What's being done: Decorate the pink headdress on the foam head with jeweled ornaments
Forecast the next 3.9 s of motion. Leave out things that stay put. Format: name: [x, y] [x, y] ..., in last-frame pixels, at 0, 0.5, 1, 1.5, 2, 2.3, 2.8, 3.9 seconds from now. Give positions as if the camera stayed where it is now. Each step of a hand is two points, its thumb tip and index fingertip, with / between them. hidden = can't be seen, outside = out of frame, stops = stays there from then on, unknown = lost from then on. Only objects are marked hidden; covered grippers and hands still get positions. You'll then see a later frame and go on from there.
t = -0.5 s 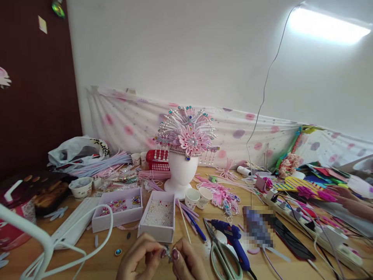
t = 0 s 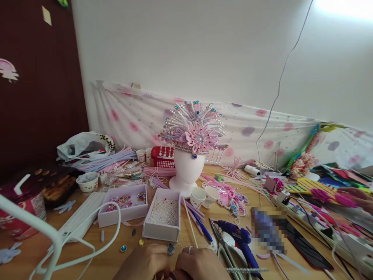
silver tinsel pipe cleaner: [224, 271] outside [169, 270] [176, 271] outside outside [166, 272] [170, 275]
right hand: [177, 273]/[178, 274] outside [169, 274]/outside [179, 265]/outside [182, 274]/outside outside [167, 279]/outside outside

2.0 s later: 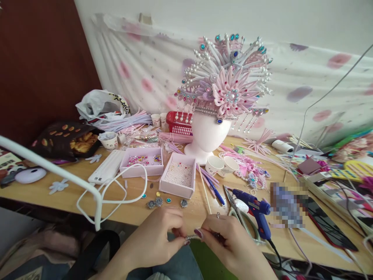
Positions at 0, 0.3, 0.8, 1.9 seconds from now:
silver tinsel pipe cleaner: [193, 237] [191, 239] [181, 224] [185, 225]
left hand: [182, 237]/[181, 246] [179, 237]/[178, 246] [178, 208]/[176, 219] [180, 213]/[177, 221]
right hand: [196, 228]/[207, 247] [197, 233]/[202, 252] [182, 230]/[180, 247] [184, 233]/[183, 250]

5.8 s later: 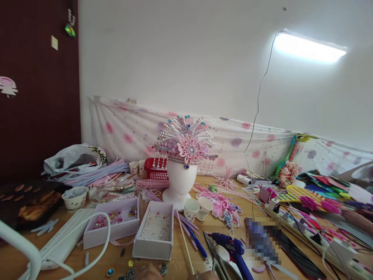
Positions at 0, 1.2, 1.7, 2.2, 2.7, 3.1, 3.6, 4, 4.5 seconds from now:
silver tinsel pipe cleaner: hidden hidden hidden [170, 261] [173, 243] [165, 163] [164, 177] [165, 167] [168, 175]

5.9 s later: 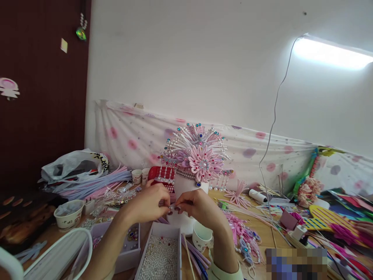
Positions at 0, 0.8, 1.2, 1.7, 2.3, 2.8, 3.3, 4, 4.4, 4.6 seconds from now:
silver tinsel pipe cleaner: [173, 208] [179, 182] [176, 181] [171, 208] [172, 195] [170, 177] [173, 205] [171, 188] [177, 179] [176, 193]
left hand: [167, 208]/[167, 213] [176, 177]/[173, 178] [174, 179]/[177, 182] [165, 208]/[169, 213] [168, 190]/[167, 198] [172, 176]/[168, 176] [169, 204]/[173, 204] [170, 185]/[163, 192] [178, 179]/[173, 180] [178, 198]/[177, 197]
right hand: [181, 209]/[174, 213] [176, 181]/[171, 187] [177, 182]/[174, 189] [175, 210]/[172, 222] [172, 196]/[164, 204] [171, 180]/[162, 184] [175, 207]/[173, 221] [171, 190]/[160, 200] [178, 184]/[172, 193] [181, 196]/[177, 209]

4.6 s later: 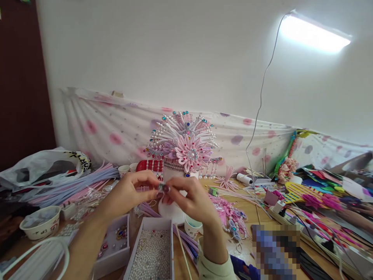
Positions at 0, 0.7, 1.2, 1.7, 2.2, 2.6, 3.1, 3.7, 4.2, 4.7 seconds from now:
silver tinsel pipe cleaner: [162, 187] [151, 180] [158, 175] [153, 175] [157, 183] [153, 209] [143, 190] [140, 175] [160, 171] [163, 220]
left hand: [164, 193]/[163, 191] [151, 176]/[143, 184] [155, 173]/[147, 174] [154, 172]/[146, 176] [155, 185]/[156, 190] [143, 209]/[148, 217] [142, 191]/[139, 196] [136, 173]/[130, 177] [159, 171]/[160, 175] [157, 222]/[157, 228]
right hand: [167, 190]/[163, 204] [153, 185]/[148, 200] [160, 178]/[150, 186] [156, 181]/[146, 191] [160, 188]/[153, 201] [159, 211]/[158, 224] [142, 192]/[134, 201] [141, 181]/[130, 184] [162, 178]/[151, 184] [172, 220]/[171, 236]

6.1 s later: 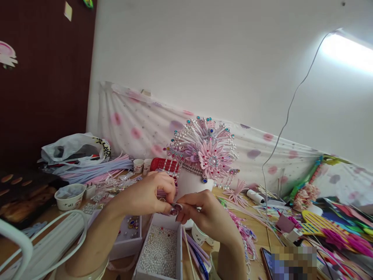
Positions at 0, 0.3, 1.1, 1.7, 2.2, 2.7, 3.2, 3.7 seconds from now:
silver tinsel pipe cleaner: [175, 208] [183, 179] [186, 189] [185, 193] [190, 178] [190, 180] [178, 207] [180, 186]
left hand: [173, 208]/[167, 210] [184, 179]/[176, 181] [185, 186]/[186, 187] [180, 190]/[184, 192] [189, 175]/[187, 173] [190, 181]/[188, 179] [173, 203]/[170, 210] [174, 181]/[171, 188]
right hand: [179, 207]/[175, 223] [184, 184]/[173, 193] [189, 192]/[177, 195] [190, 194]/[178, 198] [195, 178]/[185, 174] [193, 180]/[182, 182] [180, 204]/[176, 218] [186, 190]/[174, 200]

